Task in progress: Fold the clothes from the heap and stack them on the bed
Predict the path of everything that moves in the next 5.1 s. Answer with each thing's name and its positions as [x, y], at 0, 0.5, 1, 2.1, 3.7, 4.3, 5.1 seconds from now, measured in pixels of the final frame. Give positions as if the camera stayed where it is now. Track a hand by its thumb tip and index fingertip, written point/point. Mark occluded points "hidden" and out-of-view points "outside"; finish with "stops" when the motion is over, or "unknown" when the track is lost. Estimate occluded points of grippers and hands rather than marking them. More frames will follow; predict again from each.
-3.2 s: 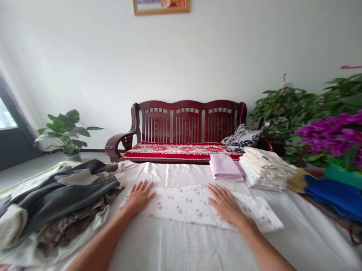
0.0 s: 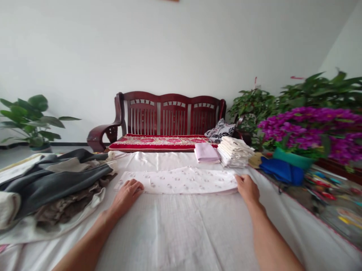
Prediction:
white floral-print pants: [180, 181] [184, 182] [184, 182] [180, 182] [201, 178] [204, 180] [208, 183]
left hand: [142, 189]/[142, 191] [142, 188]/[141, 192] [142, 187]/[141, 191] [125, 179]/[124, 176] [167, 185]/[172, 175] [167, 187]/[173, 180] [183, 174]/[180, 175]
right hand: [237, 175]/[239, 179] [234, 178]/[238, 182] [240, 176]/[242, 178] [217, 179]/[212, 176] [218, 166]/[214, 163] unknown

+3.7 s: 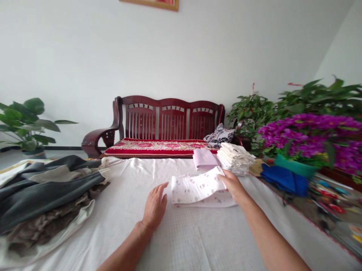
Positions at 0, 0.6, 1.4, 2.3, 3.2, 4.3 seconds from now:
white floral-print pants: [199, 188] [203, 190] [207, 193] [168, 188] stops
left hand: [163, 196]/[168, 185] [163, 198]/[170, 189] [181, 183]/[178, 183] [141, 181]/[139, 177] [145, 202]/[147, 204] [143, 200]/[145, 201]

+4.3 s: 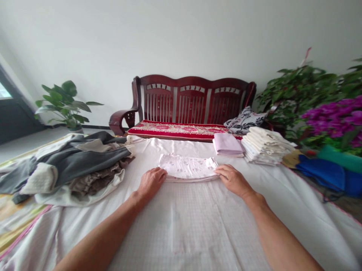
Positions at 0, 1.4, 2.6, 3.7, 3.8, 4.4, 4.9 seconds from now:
white floral-print pants: [188, 168] [189, 167] [188, 169] [187, 169] [187, 170] [195, 172] [200, 163]
left hand: [164, 175]/[166, 176] [162, 179]/[169, 178] [178, 170]/[175, 159] [161, 164]/[160, 166] [161, 163]/[161, 164] [192, 157]/[188, 149] [193, 171]/[191, 155]
right hand: [222, 175]/[213, 174] [222, 171]/[215, 172] [201, 170]/[200, 161] [216, 164]/[217, 158] [215, 162]/[215, 157] [204, 156]/[196, 158] [205, 162]/[201, 157]

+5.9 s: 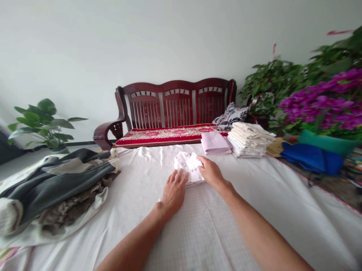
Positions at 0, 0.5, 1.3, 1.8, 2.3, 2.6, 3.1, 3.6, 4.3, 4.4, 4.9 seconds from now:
white floral-print pants: [189, 167] [188, 169] [189, 172] [190, 171] [187, 163] [189, 158] [181, 177] stops
left hand: [180, 186]/[187, 174] [185, 167]/[186, 161] [177, 170]/[174, 163] [179, 172]/[177, 170] [183, 160]/[183, 162] [173, 162]/[178, 163] [173, 169]/[172, 170] [174, 177]/[178, 169] [178, 184]/[174, 169] stops
right hand: [201, 166]/[197, 157] [192, 166]/[191, 158] [200, 167]/[198, 161] [202, 167]/[206, 161] [191, 172]/[188, 159] [200, 153]/[196, 150] [196, 170]/[194, 165] [184, 177]/[180, 170] [180, 167]/[179, 162] [180, 166]/[179, 162] [174, 163]/[171, 166]

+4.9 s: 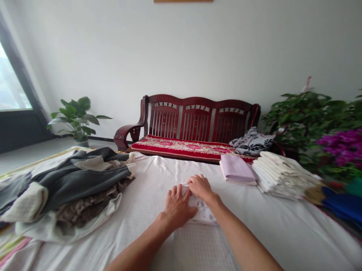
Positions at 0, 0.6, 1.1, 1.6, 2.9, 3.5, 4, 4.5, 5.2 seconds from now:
white floral-print pants: [198, 204] [199, 203] [200, 203] [200, 199] [204, 191] [234, 155] [236, 162] stops
left hand: [195, 209]/[191, 190] [196, 209]/[192, 191] [195, 208]/[190, 188] [202, 224]/[200, 194] [196, 198]/[187, 183] [197, 194]/[187, 184] [197, 195]/[189, 185] [198, 196]/[191, 185] [199, 198]/[195, 190]
right hand: [191, 182]/[186, 184] [200, 185]/[197, 178] [210, 190]/[211, 189] [209, 192]/[209, 198] [213, 195]/[216, 184] [242, 156]/[242, 149] [244, 161]/[245, 157] unknown

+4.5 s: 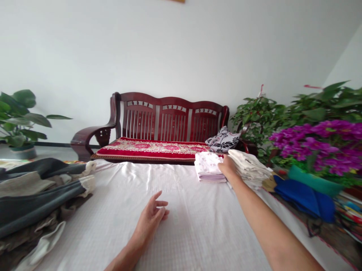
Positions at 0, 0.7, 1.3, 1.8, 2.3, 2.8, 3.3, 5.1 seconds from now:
light grey garment: [24, 184] [24, 184] [24, 184] [24, 184] [24, 184] [24, 184] [24, 184] [21, 175]
left hand: [167, 206]/[162, 193] [168, 208]/[166, 197] [169, 209]/[168, 199] [169, 209]/[169, 202] [169, 209]/[169, 203] [167, 221]/[168, 213] [88, 231]/[99, 221] [62, 168]/[74, 168]

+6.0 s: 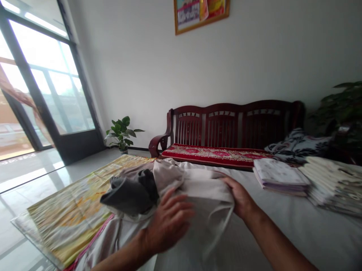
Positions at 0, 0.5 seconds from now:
light grey garment: [204, 199] [231, 218]
dark grey garment: [131, 194] [133, 202]
left hand: [189, 226]/[199, 217] [146, 199]/[154, 184]
right hand: [209, 180]/[200, 177] [251, 201]/[249, 194]

